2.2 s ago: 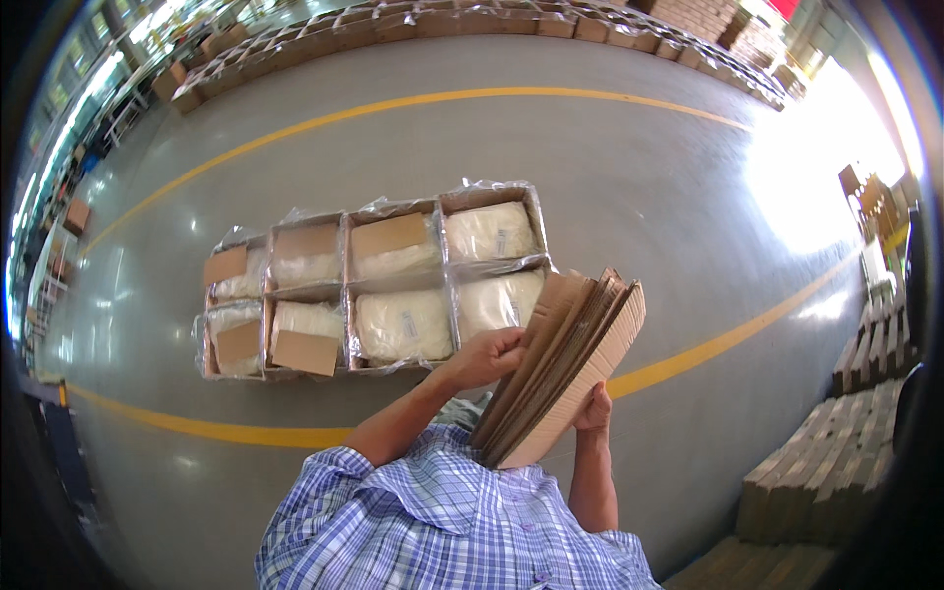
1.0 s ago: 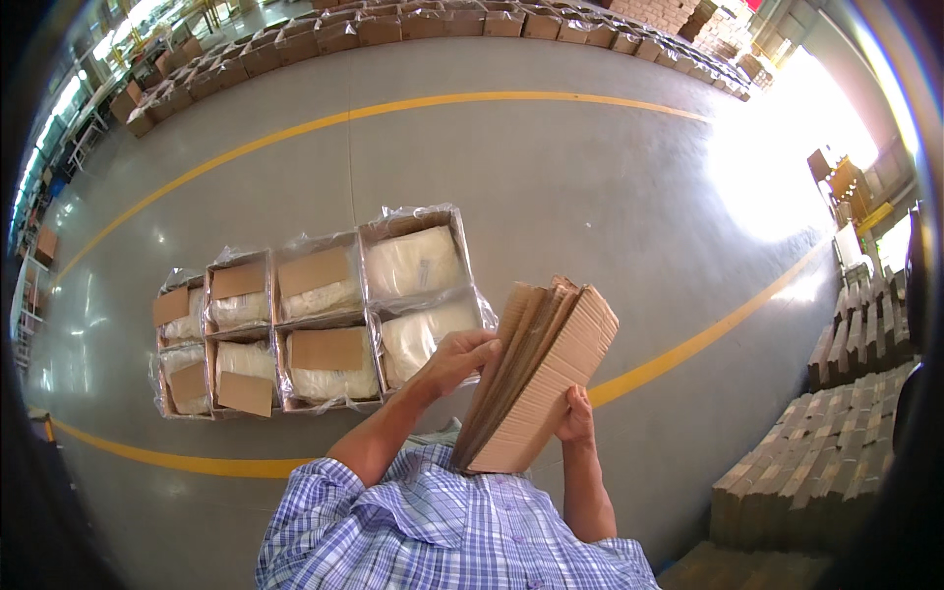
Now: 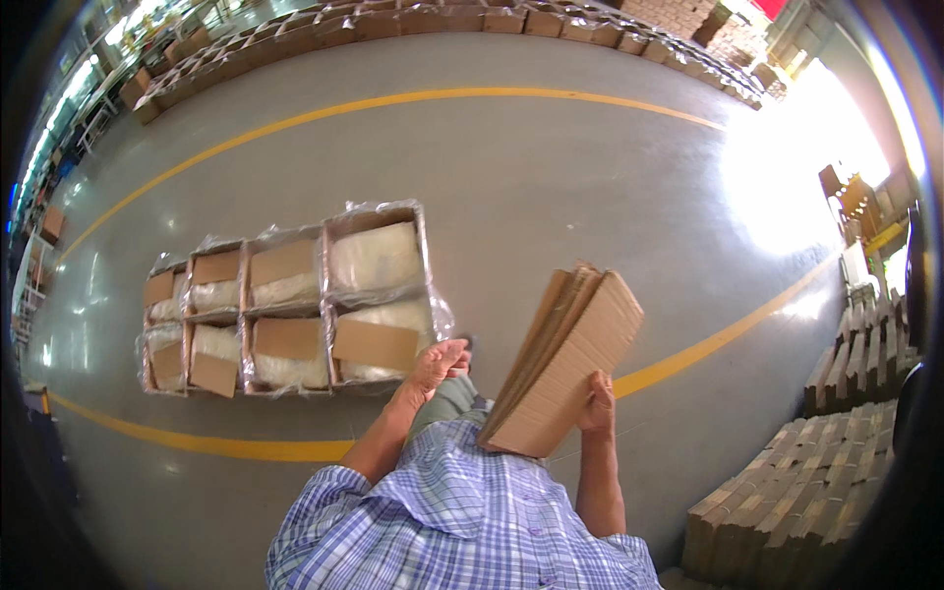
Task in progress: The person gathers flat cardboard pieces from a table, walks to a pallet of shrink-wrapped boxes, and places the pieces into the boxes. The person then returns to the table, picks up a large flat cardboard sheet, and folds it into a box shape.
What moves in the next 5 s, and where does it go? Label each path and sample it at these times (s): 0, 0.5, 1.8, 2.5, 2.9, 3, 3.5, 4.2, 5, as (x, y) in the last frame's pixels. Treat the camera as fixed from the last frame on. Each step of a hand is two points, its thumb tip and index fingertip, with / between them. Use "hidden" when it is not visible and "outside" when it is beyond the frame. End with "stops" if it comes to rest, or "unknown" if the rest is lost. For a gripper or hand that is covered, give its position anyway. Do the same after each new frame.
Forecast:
stack of cardboard pieces: (568, 363) (541, 280) (465, 94) (412, 29) (337, 18) (318, 14) (254, 29) (193, 68) (149, 91)
small cardboard piece: hidden (481, 270) (363, 241) (363, 241) hidden hidden hidden hidden hidden
left hand: (456, 347)/(463, 346) (443, 240)/(446, 253) (472, 101)/(439, 107) (405, 36)/(387, 40) (336, 33)/(323, 45) (311, 53)/(313, 64) (234, 54)/(241, 49) (190, 92)/(194, 88) (148, 96)/(146, 105)
right hand: (597, 374)/(588, 356) (570, 276)/(564, 267) (474, 88)/(472, 89) (426, 28)/(420, 34) (346, 9)/(342, 15) (328, 8)/(324, 14) (264, 28)/(260, 30) (197, 52)/(192, 58) (151, 83)/(152, 87)

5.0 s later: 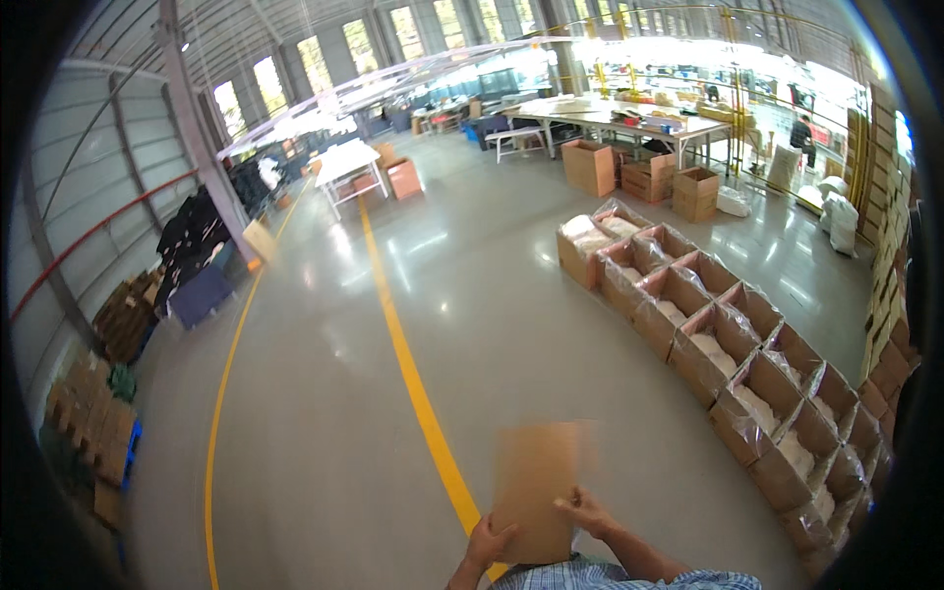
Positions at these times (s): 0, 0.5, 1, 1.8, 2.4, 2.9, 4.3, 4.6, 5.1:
stack of cardboard pieces: (537, 491) (466, 385) (429, 323) (449, 261) (467, 201) hidden (581, 119) (603, 119) (603, 119)
left hand: (515, 524)/(502, 513) (442, 470)/(431, 471) (425, 345)/(416, 343) (451, 266)/(447, 272) (469, 204)/(464, 208) (488, 190)/(484, 194) (520, 154)/(520, 156) (528, 142)/(528, 144) (545, 126)/(546, 128)
right hand: (554, 502)/(555, 494) (492, 228)/(475, 225) (481, 141)/(472, 138) (491, 150)/(493, 149) (507, 168)/(507, 171) (513, 156)/(513, 160) (570, 115)/(574, 119) (590, 120)/(593, 123) (561, 121)/(562, 122)

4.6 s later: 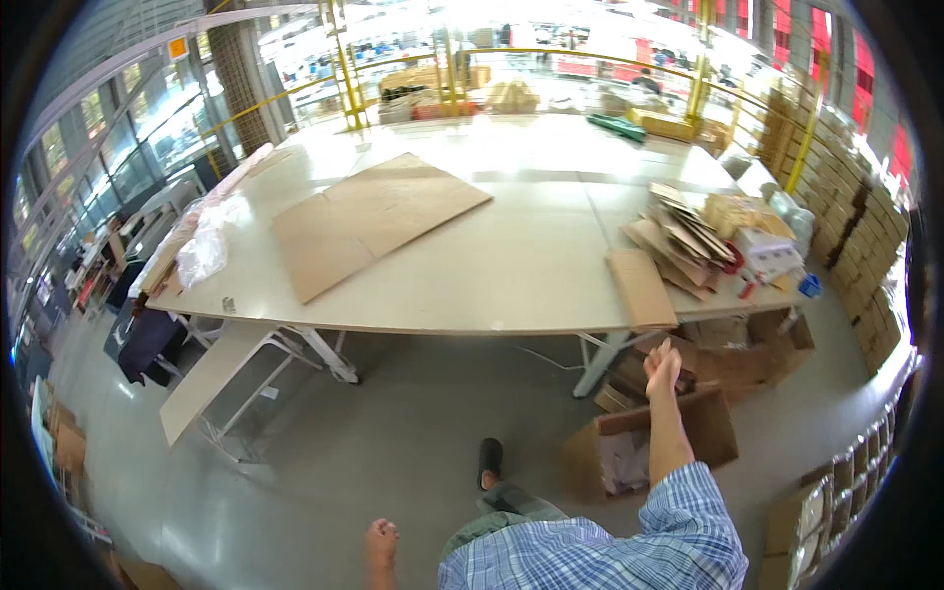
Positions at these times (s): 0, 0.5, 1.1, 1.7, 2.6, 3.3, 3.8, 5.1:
left hand: (390, 525)/(387, 522) (371, 401)/(372, 401) (307, 312)/(295, 316) (315, 307)/(305, 309) stops
right hand: (668, 340)/(664, 343) (438, 349)/(436, 347) (443, 290)/(448, 293) (409, 269)/(415, 272) (390, 279)/(391, 274) (393, 281)/(394, 277) stops

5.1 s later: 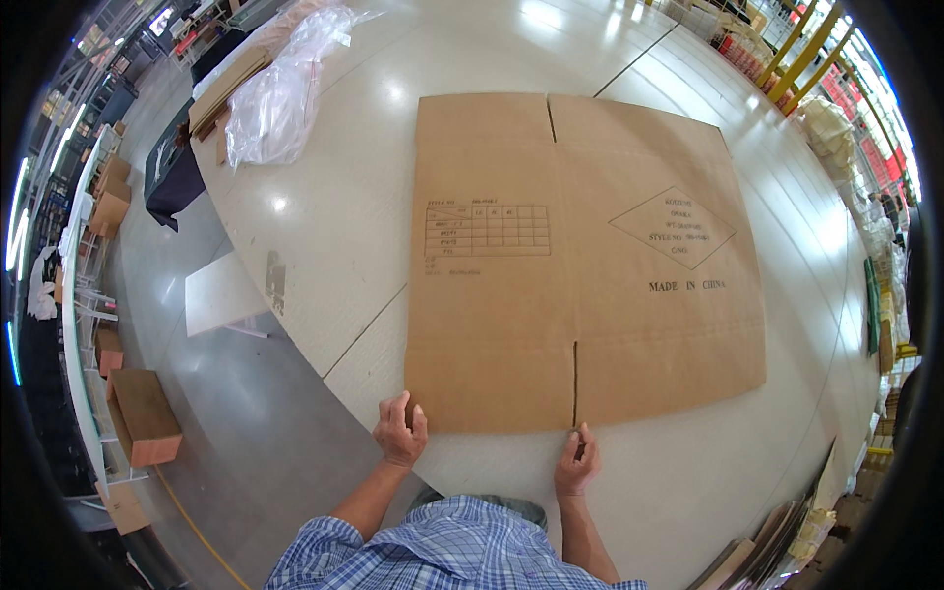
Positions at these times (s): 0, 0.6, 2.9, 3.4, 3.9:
left hand: (418, 409)/(406, 394) (417, 404)/(404, 389) (420, 386)/(409, 372) (418, 384)/(405, 370) (432, 391)/(397, 371)

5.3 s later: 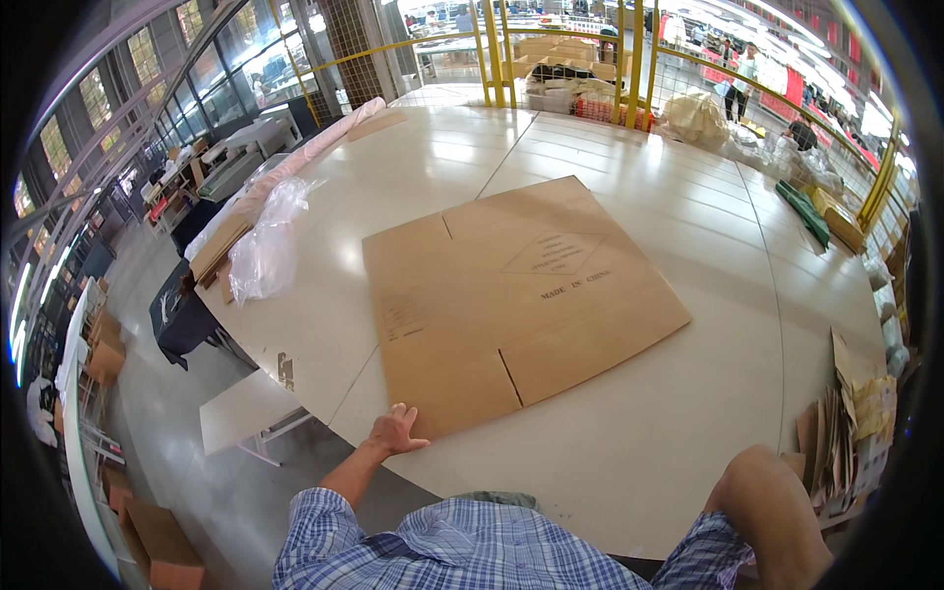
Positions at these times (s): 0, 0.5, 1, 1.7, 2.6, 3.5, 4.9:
large flattened printed carton: (516, 302) (516, 302) (516, 302) (515, 294) (523, 272) (513, 235) (519, 152)
left hand: (428, 444)/(413, 410) (429, 443)/(420, 405) (425, 437)/(426, 407) (428, 423)/(435, 381) (393, 358)/(401, 336) (342, 246)/(337, 237) (264, 62)/(265, 61)

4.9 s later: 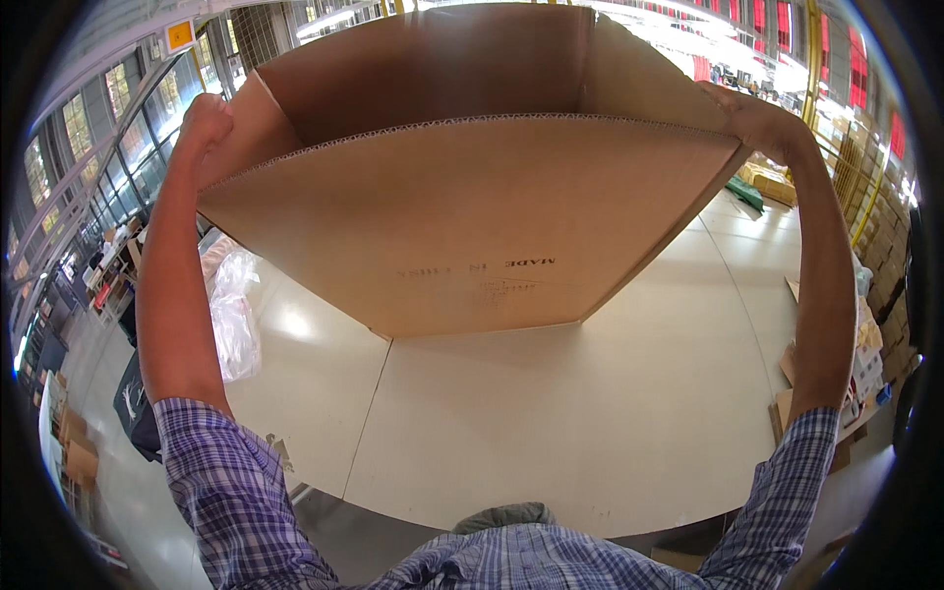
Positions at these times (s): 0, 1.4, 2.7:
large flattened printed carton: (475, 192) (523, 290) (521, 301)
left hand: (223, 119)/(224, 119) (332, 356)/(335, 341) (433, 441)/(423, 426)
right hand: (709, 130)/(692, 89) (652, 332)/(661, 307) (558, 456)/(556, 454)

